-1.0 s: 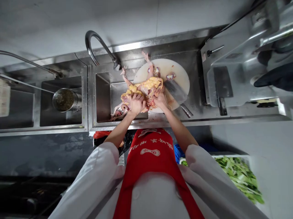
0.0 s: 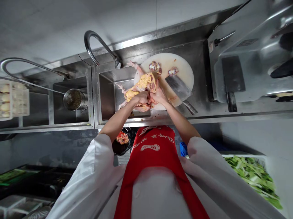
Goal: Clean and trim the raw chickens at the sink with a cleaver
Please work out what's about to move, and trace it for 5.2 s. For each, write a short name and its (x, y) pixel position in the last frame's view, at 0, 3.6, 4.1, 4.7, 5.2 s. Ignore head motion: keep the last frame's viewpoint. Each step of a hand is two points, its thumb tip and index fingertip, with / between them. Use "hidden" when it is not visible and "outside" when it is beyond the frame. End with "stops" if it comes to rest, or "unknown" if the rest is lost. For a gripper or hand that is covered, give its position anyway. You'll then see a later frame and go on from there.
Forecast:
raw yellow-skinned chicken: (145, 89) (147, 88) (148, 88) (150, 89) (152, 90)
left hand: (147, 103)/(147, 101) (152, 90)/(155, 83) (152, 91)/(155, 84) (158, 93)/(159, 83) (159, 92)/(160, 82)
right hand: (151, 93)/(156, 79) (147, 96)/(148, 97) (148, 101)/(148, 99) (159, 103)/(158, 104) (167, 109)/(169, 112)

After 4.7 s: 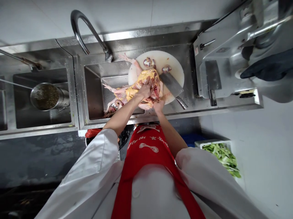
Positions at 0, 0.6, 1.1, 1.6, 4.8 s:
red chicken innards scrap: hidden (159, 109) (155, 104) (163, 106) hidden
left hand: (154, 89)/(155, 79) (155, 88)/(156, 78) (154, 89)/(155, 79) (153, 87)/(154, 81) (143, 89)/(136, 89)
right hand: (155, 99)/(153, 100) (163, 105)/(165, 107) (153, 104)/(153, 101) (160, 105)/(159, 104) (153, 89)/(154, 85)

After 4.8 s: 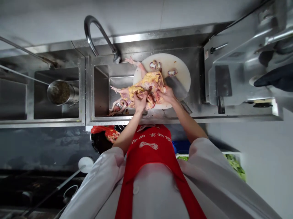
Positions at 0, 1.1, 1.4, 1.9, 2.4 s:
raw yellow-skinned chicken: (148, 88) (148, 87) (146, 85) (144, 87) (141, 89)
left hand: (147, 92)/(140, 90) (146, 96)/(134, 92) (139, 94)/(137, 94) (138, 97)/(137, 97) (139, 99)/(136, 97)
right hand: (157, 92)/(158, 88) (155, 91)/(157, 82) (148, 93)/(144, 90) (142, 98)/(143, 100) (144, 100)/(143, 98)

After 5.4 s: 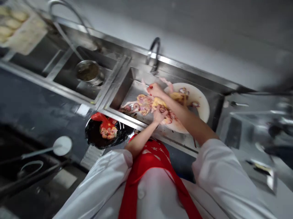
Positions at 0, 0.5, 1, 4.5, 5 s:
red chicken innards scrap: (151, 88) (94, 125) hidden hidden hidden
right hand: (144, 91)/(144, 94) (94, 127)/(91, 128) (177, 105)/(179, 99) (179, 110)/(182, 104) (178, 110)/(187, 102)

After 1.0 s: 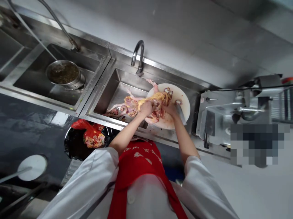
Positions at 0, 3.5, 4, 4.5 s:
left hand: (155, 106)/(154, 107) (140, 75)/(140, 76) unknown
right hand: (162, 104)/(163, 99) (165, 109)/(167, 103) (164, 109)/(170, 101) (167, 105)/(170, 96)

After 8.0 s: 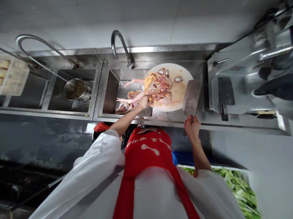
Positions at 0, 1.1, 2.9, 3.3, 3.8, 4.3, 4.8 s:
steel-handled cleaver: (192, 100) (180, 112) (185, 107) (183, 109) (180, 107) (180, 108) (182, 107)
right hand: (188, 116)/(185, 117) (180, 125)/(179, 130) (184, 121)/(182, 126) (182, 123)/(181, 129) (179, 121)/(178, 126) stops

